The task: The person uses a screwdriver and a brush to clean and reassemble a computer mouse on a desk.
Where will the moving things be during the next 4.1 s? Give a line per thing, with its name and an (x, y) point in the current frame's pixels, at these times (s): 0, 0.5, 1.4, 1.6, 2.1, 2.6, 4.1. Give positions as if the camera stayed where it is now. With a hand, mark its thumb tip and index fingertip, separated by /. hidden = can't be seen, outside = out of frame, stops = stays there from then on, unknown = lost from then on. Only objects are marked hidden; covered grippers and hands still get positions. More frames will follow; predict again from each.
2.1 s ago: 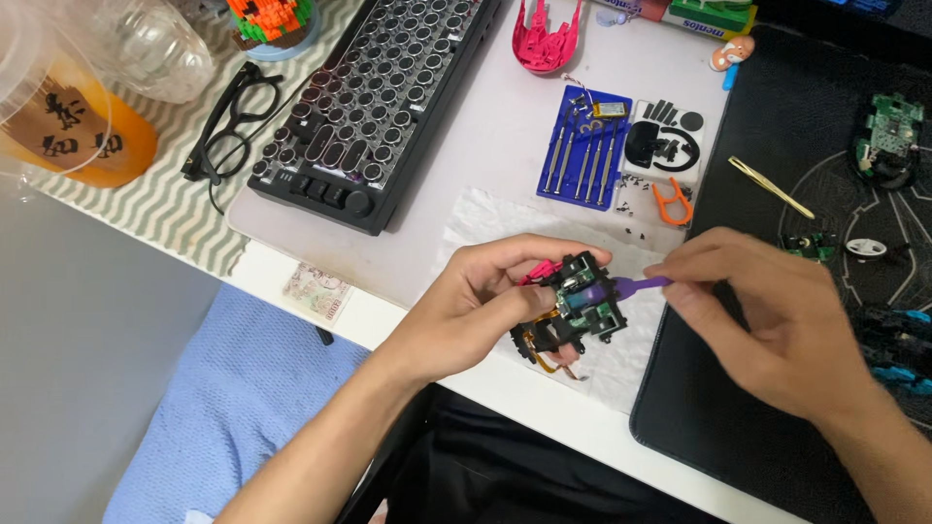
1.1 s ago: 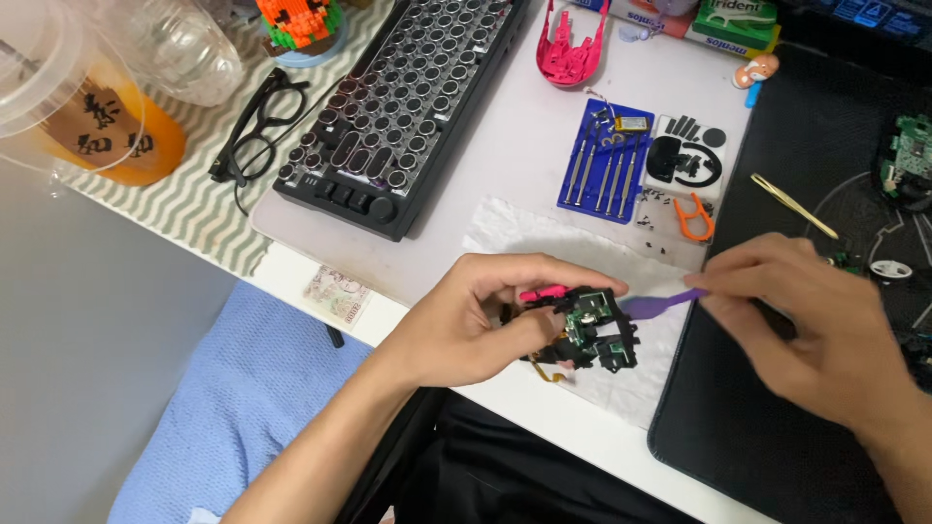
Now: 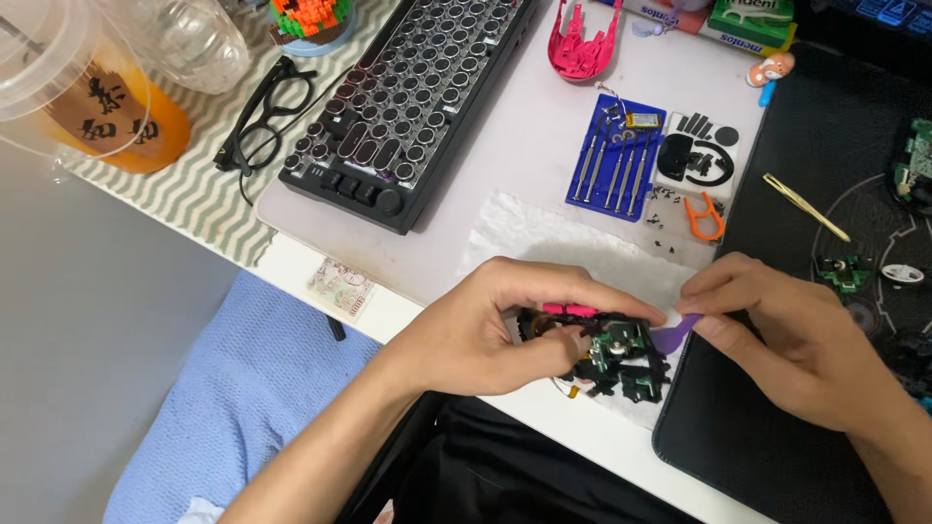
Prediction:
purple toothbrush: (684, 325) (697, 298) (655, 327) (666, 329) (674, 329) (672, 336) (827, 217)
black mouse inner frame with circuit boards: (600, 352) (599, 338) (612, 278) (606, 276) (611, 282) (617, 279) (649, 287)
left hand: (586, 333)/(649, 317) (575, 331)/(649, 303) (604, 290)/(582, 267) (604, 294)/(586, 262) (608, 301)/(595, 256) (616, 300)/(600, 253) (622, 314)/(612, 260)
right hand: (707, 324)/(684, 314) (731, 291)/(710, 278) (676, 367)/(664, 335) (685, 374)/(671, 341) (697, 369)/(679, 342) (693, 376)/(680, 360) (849, 271)/(848, 251)

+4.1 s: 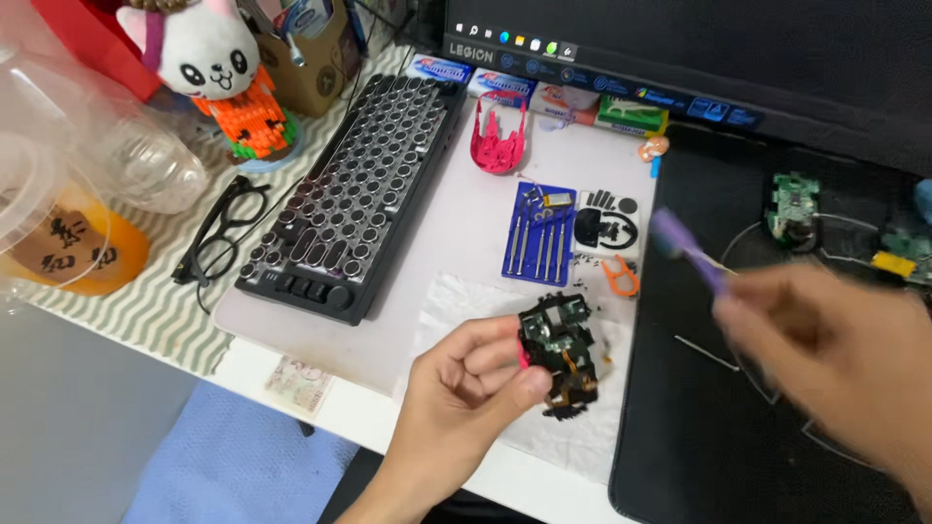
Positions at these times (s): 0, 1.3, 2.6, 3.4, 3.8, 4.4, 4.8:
purple toothbrush: (705, 268) (707, 226) stops
black mouse inner frame with circuit boards: (562, 351) (509, 342) (501, 340) (515, 335) (540, 347) (555, 372) (536, 371)
pink mouse top shell: (498, 141) (498, 141) (691, 340) (726, 395) (726, 395) (716, 373) (694, 334)
pink mouse side panels: hidden hidden (738, 411) outside (913, 516) (823, 432) (823, 432)
left hand: (541, 378)/(530, 330) (476, 332)/(494, 305) (470, 334)/(480, 310) (482, 327)/(484, 312) (510, 329)/(520, 309) (525, 350)/(533, 334) (493, 352)/(543, 324)
right hand: (727, 312)/(725, 295) (519, 148)/(524, 139) (691, 350)/(688, 353) (857, 423)/(841, 419) (848, 478)/(860, 442) (713, 419)/(706, 315) (780, 333)/(668, 301)

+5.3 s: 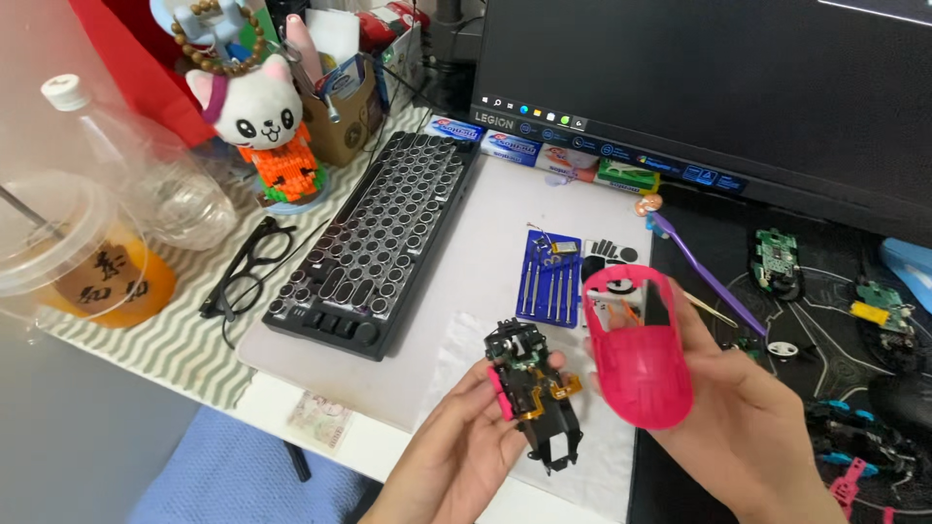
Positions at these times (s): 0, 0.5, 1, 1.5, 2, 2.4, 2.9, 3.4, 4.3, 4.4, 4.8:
black mouse inner frame with circuit boards: (533, 393) (512, 380) (531, 391) (536, 388) (550, 405) (548, 418) (574, 398) (533, 389) stops
pink mouse top shell: (638, 349) (642, 330) (581, 378) (563, 393) (573, 403) (567, 411) (574, 402) (528, 404) (530, 396) (533, 396) (526, 406)
left hand: (503, 381)/(528, 354) (481, 364)/(522, 340) (526, 401)/(514, 346) (550, 417)/(522, 343) (574, 449)/(551, 357) (539, 407)/(534, 363) (588, 461)/(527, 344) (545, 411)/(504, 343) (553, 427)/(516, 349) (547, 422)/(517, 346) (533, 404)/(522, 350)
right hand: (684, 355)/(656, 281) (691, 342)/(635, 285) (588, 426)/(582, 324) (566, 456)/(570, 338) (575, 466)/(576, 343) (574, 460)/(569, 357) (625, 402)/(570, 360) (587, 427)/(575, 358) (569, 457)/(557, 449) (559, 464)/(553, 426) (560, 456)/(571, 421)

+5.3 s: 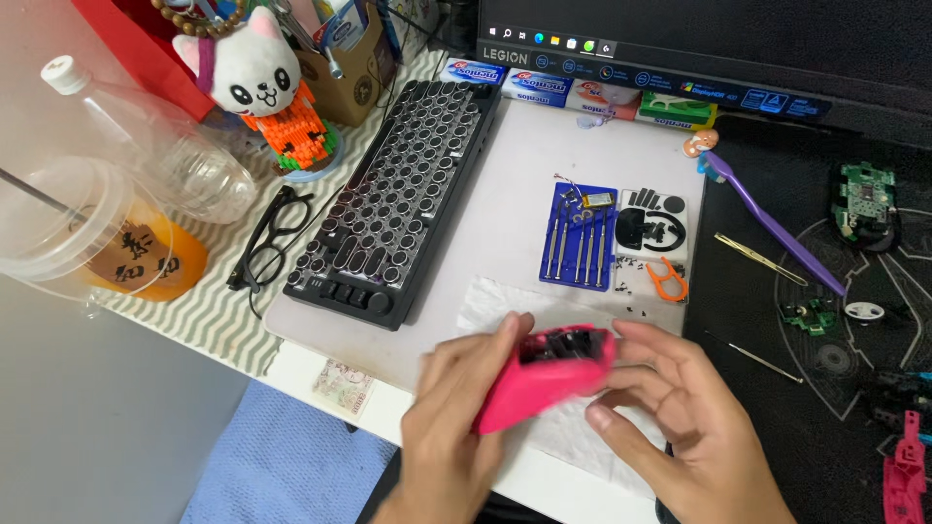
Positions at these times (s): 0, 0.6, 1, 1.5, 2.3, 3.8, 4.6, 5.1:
black mouse inner frame with circuit boards: (559, 346) (561, 425) (562, 426) (594, 402) (730, 432) (733, 380) (727, 383) (776, 391)
pink mouse top shell: (539, 381) (518, 422) (516, 422) (572, 418) (734, 453) (737, 412) (730, 409) (766, 414)
white scroll wheel: (864, 311) (864, 311) (864, 311) (864, 311) (864, 311) (747, 381) (789, 383) (824, 393)
left hand: (509, 380)/(510, 320) (479, 448)/(490, 446) (475, 442)/(490, 438) (519, 455)/(530, 431) (718, 460)/(714, 413) (740, 409)/(737, 376) (707, 393)/(714, 367) (766, 399)/(766, 366)
right hand: (596, 421)/(617, 328) (624, 439)/(619, 388) (626, 443)/(617, 388) (639, 419)/(608, 388) (806, 450)/(768, 382) (763, 402)/(758, 338) (805, 386)/(756, 355) (818, 388)/(789, 375)

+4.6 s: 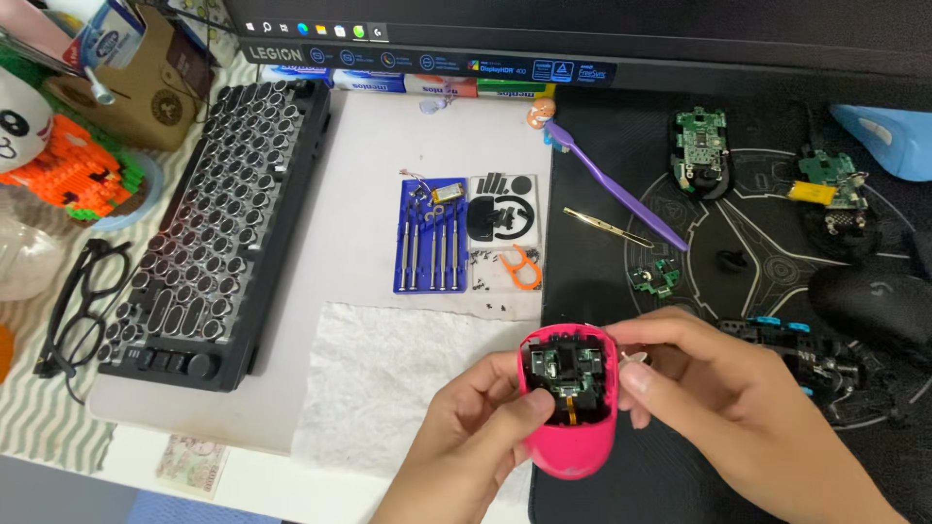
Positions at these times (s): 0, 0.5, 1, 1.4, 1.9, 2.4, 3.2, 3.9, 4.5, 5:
black mouse inner frame with circuit boards: (569, 378) (604, 384) (613, 394) (622, 393) (614, 398) (624, 391) (618, 377) (505, 366) (564, 410) (602, 433)
pink mouse top shell: (571, 408) (618, 409) (630, 416) (639, 429) (628, 432) (631, 426) (622, 411) (629, 412) (636, 477) (636, 477)
white scroll wheel: (633, 360) (667, 362) hidden hidden hidden hidden (669, 382) (673, 377) (677, 371) (630, 401)
left hand: (548, 396)/(560, 361) (591, 397)/(596, 357) (601, 414)/(603, 376) (601, 404)/(608, 368) (596, 416)/(602, 364) (550, 355)/(624, 376) (532, 370)/(610, 355) (456, 317)/(537, 329) (536, 384)/(562, 351) (592, 414)/(599, 357)
right hand: (631, 372)/(591, 344) (649, 367)/(625, 356) (662, 363)/(641, 373) (672, 356)/(648, 376) (664, 365)/(635, 352) (674, 353)/(648, 359) (663, 347)/(648, 361) (664, 338)/(644, 353) (693, 390)/(676, 369) (631, 427)/(647, 384)

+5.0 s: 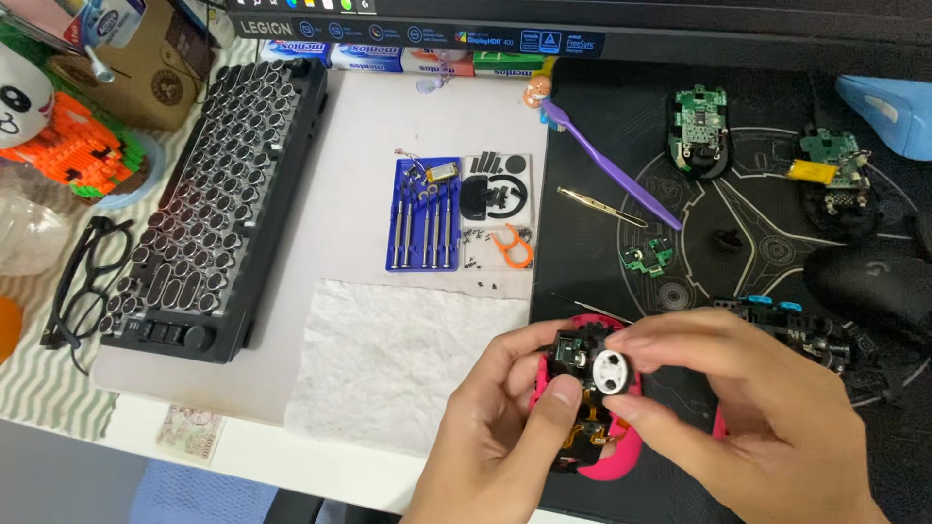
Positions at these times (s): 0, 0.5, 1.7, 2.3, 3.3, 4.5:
black mouse inner frame with circuit boards: (580, 400) (578, 394) (566, 389) (564, 403) (570, 400) (492, 351)
pink mouse top shell: (612, 444) (612, 444) (612, 444) (612, 444) (612, 444) (686, 416)
white scroll wheel: (612, 373) (604, 380) (603, 381) (608, 396) (588, 390) (485, 312)
left hand: (569, 381)/(580, 328) (575, 395)/(589, 343) (590, 401)/(589, 346) (592, 404)/(589, 363) (570, 393)/(572, 355) (496, 297)/(504, 281)
right hand: (608, 395)/(623, 352) (599, 400)/(618, 359) (599, 407)/(618, 372) (595, 413)/(613, 383) (605, 393)/(615, 374) (640, 367)/(634, 335)

